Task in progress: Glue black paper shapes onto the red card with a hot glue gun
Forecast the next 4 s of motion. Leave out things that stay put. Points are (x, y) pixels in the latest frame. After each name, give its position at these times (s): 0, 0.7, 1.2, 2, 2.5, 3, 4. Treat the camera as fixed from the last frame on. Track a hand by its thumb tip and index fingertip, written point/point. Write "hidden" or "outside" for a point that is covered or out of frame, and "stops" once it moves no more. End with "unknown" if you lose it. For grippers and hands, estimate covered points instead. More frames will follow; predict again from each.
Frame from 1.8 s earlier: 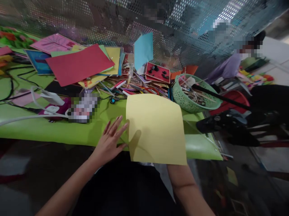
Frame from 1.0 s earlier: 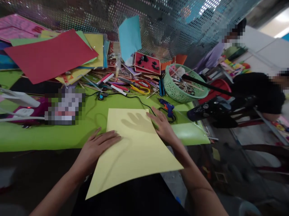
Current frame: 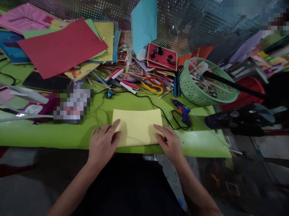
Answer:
left hand: (118, 132)/(119, 120) (117, 132)/(119, 121) (117, 132)/(119, 120) (118, 132)/(119, 119) (118, 131)/(118, 120) (118, 131)/(119, 121) (129, 139)/(131, 123)

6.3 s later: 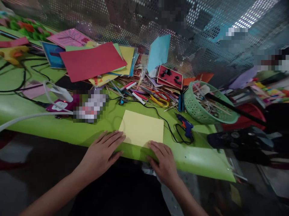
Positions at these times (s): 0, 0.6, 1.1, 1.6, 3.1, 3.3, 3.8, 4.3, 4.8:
yellow paper sheet: (142, 130) (189, 145) (255, 166) (138, 126) (137, 124) (137, 124) (135, 127) (134, 129) (136, 132)
left hand: (121, 151)/(126, 136) (143, 120)/(140, 107) (149, 140)/(149, 124) (143, 183)/(157, 178) (140, 123)/(145, 113) (140, 123)/(145, 113) (140, 125)/(144, 108) (138, 116)/(141, 108) (142, 118)/(144, 115)

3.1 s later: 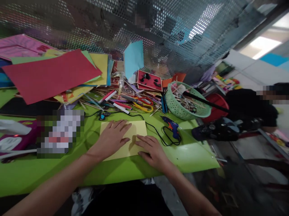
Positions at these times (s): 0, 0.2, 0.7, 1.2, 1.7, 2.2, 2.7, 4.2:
yellow paper sheet: (124, 139) (124, 139) (123, 142) (122, 147) (123, 151) (121, 153) (122, 159) (132, 155)
left hand: (128, 137)/(131, 125) (128, 137)/(131, 124) (128, 139)/(129, 119) (124, 130)/(126, 120) (129, 133)/(130, 128) (127, 137)/(126, 126) (127, 140)/(122, 134) (127, 139)/(124, 142)
right hand: (139, 152)/(134, 143) (140, 152)/(135, 143) (140, 155)/(134, 144) (143, 149)/(142, 135) (148, 144)/(151, 147) (145, 148)/(145, 135) (144, 148)/(144, 137) (155, 135)/(154, 135)

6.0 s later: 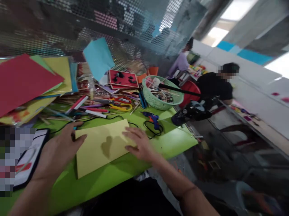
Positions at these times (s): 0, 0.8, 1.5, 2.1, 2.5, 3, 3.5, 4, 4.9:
blue utility knife: (142, 100) (142, 100) (142, 98) (147, 103) (152, 121) (134, 145) (157, 147) (160, 152) (158, 156)
left hand: (87, 133)/(83, 123) (116, 155)/(120, 135) (115, 156)/(119, 136) (115, 156)/(119, 137) (113, 142)/(114, 128) (125, 141)/(124, 139) (119, 150)/(119, 135) (120, 152)/(120, 136) (121, 152)/(123, 137)
right hand: (127, 146)/(124, 134) (130, 155)/(125, 152) (143, 104)/(145, 100) (151, 106)/(151, 102) (166, 123)/(164, 120) (147, 152)/(143, 146) (164, 150)/(159, 143) (165, 156)/(160, 148) (164, 163)/(158, 151)

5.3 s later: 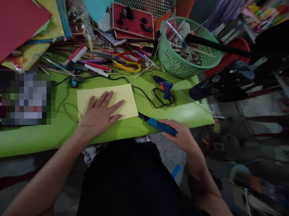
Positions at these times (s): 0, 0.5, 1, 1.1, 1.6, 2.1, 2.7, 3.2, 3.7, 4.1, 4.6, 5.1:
blue utility knife: (158, 125) (157, 126) (149, 128) (145, 129) (143, 130) (134, 132) (133, 134) (122, 136) (114, 139) (111, 139) (118, 136) (107, 45)
right hand: (163, 132)/(159, 121) (161, 134)/(157, 122) (153, 136)/(149, 124) (150, 136)/(146, 124) (148, 137)/(143, 126) (139, 141)/(134, 129) (138, 141)/(132, 129) (127, 144)/(120, 132) (118, 147)/(112, 135) (115, 148)/(108, 136) (121, 146)/(116, 131) (113, 54)/(102, 36)

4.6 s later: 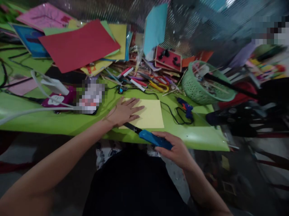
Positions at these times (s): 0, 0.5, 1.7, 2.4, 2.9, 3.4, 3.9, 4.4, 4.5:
yellow paper sheet: (141, 113) (141, 114) (144, 121) (154, 64) (140, 27) (155, 97) (142, 116) stops
yellow paper half sheet: hidden hidden hidden hidden (128, 46) (123, 55) stops
blue utility knife: (151, 137) (155, 70) (150, 68) stops
left hand: (139, 115)/(144, 106) (139, 109)/(136, 98) (138, 109)/(139, 104) (133, 79)/(125, 56) (136, 87)/(136, 72) (130, 79)/(128, 67) (140, 118)/(143, 110) (143, 110)/(146, 104) (143, 108)/(147, 102)
right hand: (156, 146)/(153, 132) (160, 76)/(156, 64) (150, 108)/(149, 99) (174, 62)/(176, 60) (154, 34)/(154, 36) (170, 105)/(171, 101) (165, 128)/(162, 118) (169, 106)/(164, 104) (170, 100)/(166, 99)

